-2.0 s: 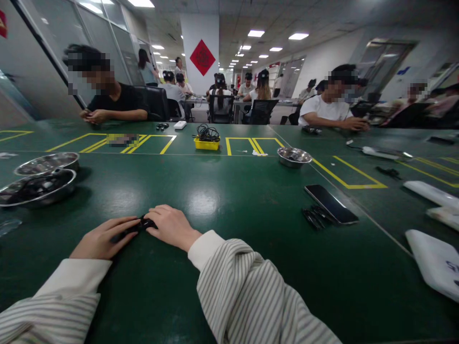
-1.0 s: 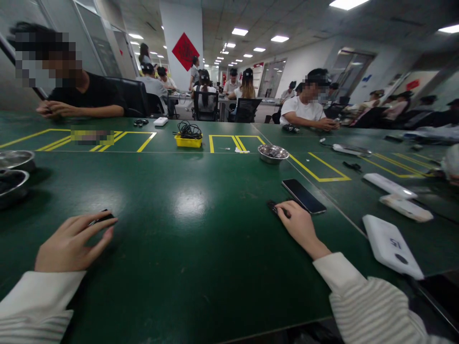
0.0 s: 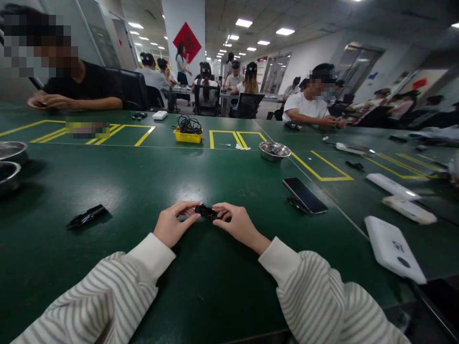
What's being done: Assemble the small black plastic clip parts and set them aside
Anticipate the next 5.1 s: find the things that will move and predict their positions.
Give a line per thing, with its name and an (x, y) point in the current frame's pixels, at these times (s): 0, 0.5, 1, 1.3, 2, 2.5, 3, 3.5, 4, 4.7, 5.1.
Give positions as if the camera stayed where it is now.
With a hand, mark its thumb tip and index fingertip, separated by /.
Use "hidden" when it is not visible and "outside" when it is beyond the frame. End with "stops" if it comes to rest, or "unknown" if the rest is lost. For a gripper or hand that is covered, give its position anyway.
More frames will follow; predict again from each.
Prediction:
black plastic clip: (205, 212) (207, 208) (202, 209) (196, 206) (206, 235) (206, 231) (206, 231) (205, 232) (206, 230) stops
left hand: (200, 215)/(200, 204) (207, 213)/(209, 198) (207, 216)/(210, 200) (201, 214)/(201, 200) (205, 240)/(213, 226) (203, 238)/(210, 225) stops
right hand: (213, 223)/(211, 207) (210, 223)/(208, 208) (217, 221)/(215, 211) (219, 220)/(218, 220) (237, 216)/(236, 218) (213, 227)/(211, 229) (209, 232)/(208, 233) (209, 232)/(208, 234) (250, 201)/(251, 201) (229, 217)/(228, 218) (212, 228)/(211, 230)

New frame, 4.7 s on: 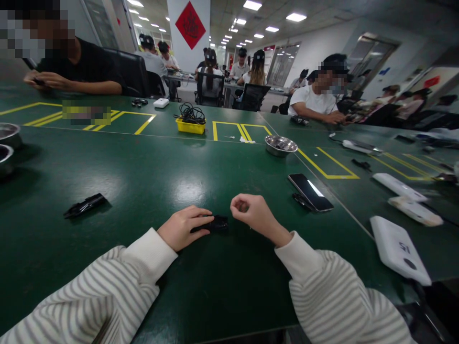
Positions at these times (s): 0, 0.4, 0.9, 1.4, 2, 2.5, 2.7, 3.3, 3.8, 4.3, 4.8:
black plastic clip: (210, 224) (210, 220) (210, 222) (211, 222) (211, 222) (210, 223) (209, 223) (210, 221) (211, 222) (210, 219) (142, 215)
left hand: (208, 230)/(215, 220) (208, 229)/(216, 220) (207, 228)/(216, 219) (209, 229)/(216, 219) (208, 229)/(214, 219) (209, 229)/(214, 219) (209, 229)/(214, 219) (209, 229)/(214, 219) (209, 230)/(213, 219) (206, 225)/(211, 216) (141, 225)/(149, 212)
right hand: (234, 211)/(232, 212) (216, 222)/(215, 224) (215, 222)/(214, 225) (215, 226)/(214, 227) (229, 220)/(227, 217) (250, 232)/(249, 231) (241, 229)/(240, 230) (218, 221)/(217, 224) (219, 225)/(216, 224) (217, 225)/(213, 221) (153, 219)/(150, 215)

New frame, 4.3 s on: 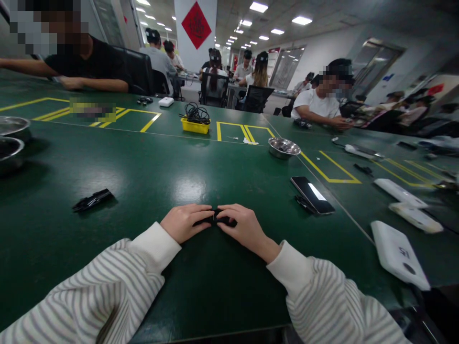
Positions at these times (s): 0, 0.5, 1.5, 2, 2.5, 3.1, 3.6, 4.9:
black plastic clip: (215, 218) (151, 211) (119, 209) (100, 207) stops
black plastic clip: (305, 204) (305, 204) (303, 200) (274, 204) (223, 214) (223, 207) (216, 228) (218, 228)
left hand: (209, 224)/(214, 215) (147, 221)/(155, 209) unknown
right hand: (221, 224)/(216, 220) (158, 216)/(155, 212) (296, 196)/(291, 193) (273, 201)/(266, 201) (223, 218)/(220, 206) (224, 220)/(223, 205) (236, 224)/(233, 221) (224, 224)/(221, 224)

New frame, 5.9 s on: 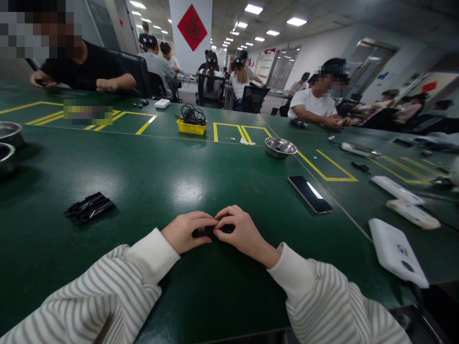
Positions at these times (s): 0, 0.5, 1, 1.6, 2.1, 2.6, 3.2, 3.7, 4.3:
right hand: (216, 231)/(216, 233) (226, 216)/(223, 215) (231, 213)/(231, 215) (239, 216)/(238, 218) (232, 219)/(229, 221) (220, 230)/(218, 231) (218, 230)/(218, 232) (237, 205)/(235, 206) (232, 215)/(230, 217)

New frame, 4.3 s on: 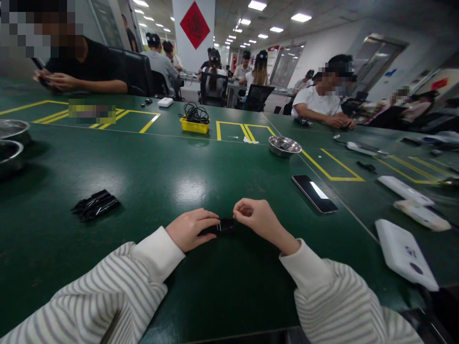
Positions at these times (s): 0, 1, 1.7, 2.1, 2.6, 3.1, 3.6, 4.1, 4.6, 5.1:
black plastic clip: (90, 201) (90, 201) (90, 201) (90, 201) (90, 201) (103, 195) (124, 177) (188, 192) (216, 212) (221, 206)
black plastic clip: (218, 227) (220, 225) (167, 216) (108, 221) (104, 220) (112, 194) stops
left hand: (215, 234)/(221, 224) (214, 232)/(220, 221) (163, 224)/(171, 213) (112, 225)/(120, 212) (113, 222)/(114, 196) (118, 194)/(98, 192) (128, 187)/(133, 172) (195, 214)/(196, 187) (208, 217)/(217, 201) (221, 210)/(222, 194)
right hand: (236, 213)/(234, 215) (225, 231)/(221, 225) (176, 221)/(171, 217) (128, 220)/(122, 215) (180, 217)/(171, 208) (218, 220)/(208, 210) (220, 223)/(211, 215) (222, 217)/(214, 210) (222, 218)/(220, 207) (217, 217)/(218, 203)

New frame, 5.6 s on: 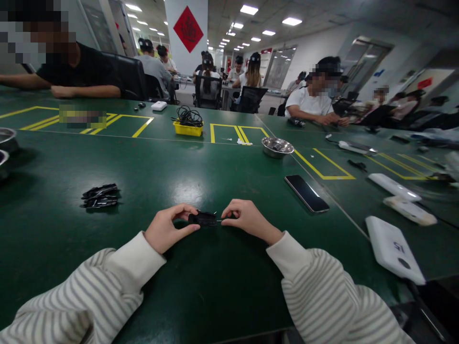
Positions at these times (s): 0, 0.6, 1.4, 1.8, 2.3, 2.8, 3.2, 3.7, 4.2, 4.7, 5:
black plastic clip: (202, 219) (204, 235) (202, 233) (202, 234) (205, 233) (205, 232) (206, 231) (206, 231) (205, 233) (204, 227) (205, 226)
left hand: (200, 226)/(198, 216) (202, 241)/(211, 224) (204, 241)/(212, 225) (203, 241)/(212, 229) (203, 239)/(211, 229) (203, 238)/(212, 229) (203, 238)/(212, 228) (203, 238)/(213, 229) (203, 239)/(212, 230) (202, 235)/(210, 225) (202, 234)/(210, 224)
right hand: (222, 224)/(223, 219) (228, 229)/(225, 229) (209, 235)/(208, 235) (208, 235)/(207, 236) (227, 216)/(226, 215) (224, 222)/(222, 223) (212, 232)/(210, 233) (211, 233)/(211, 234) (216, 214)/(216, 214) (219, 219)/(218, 221) (214, 226)/(212, 230)

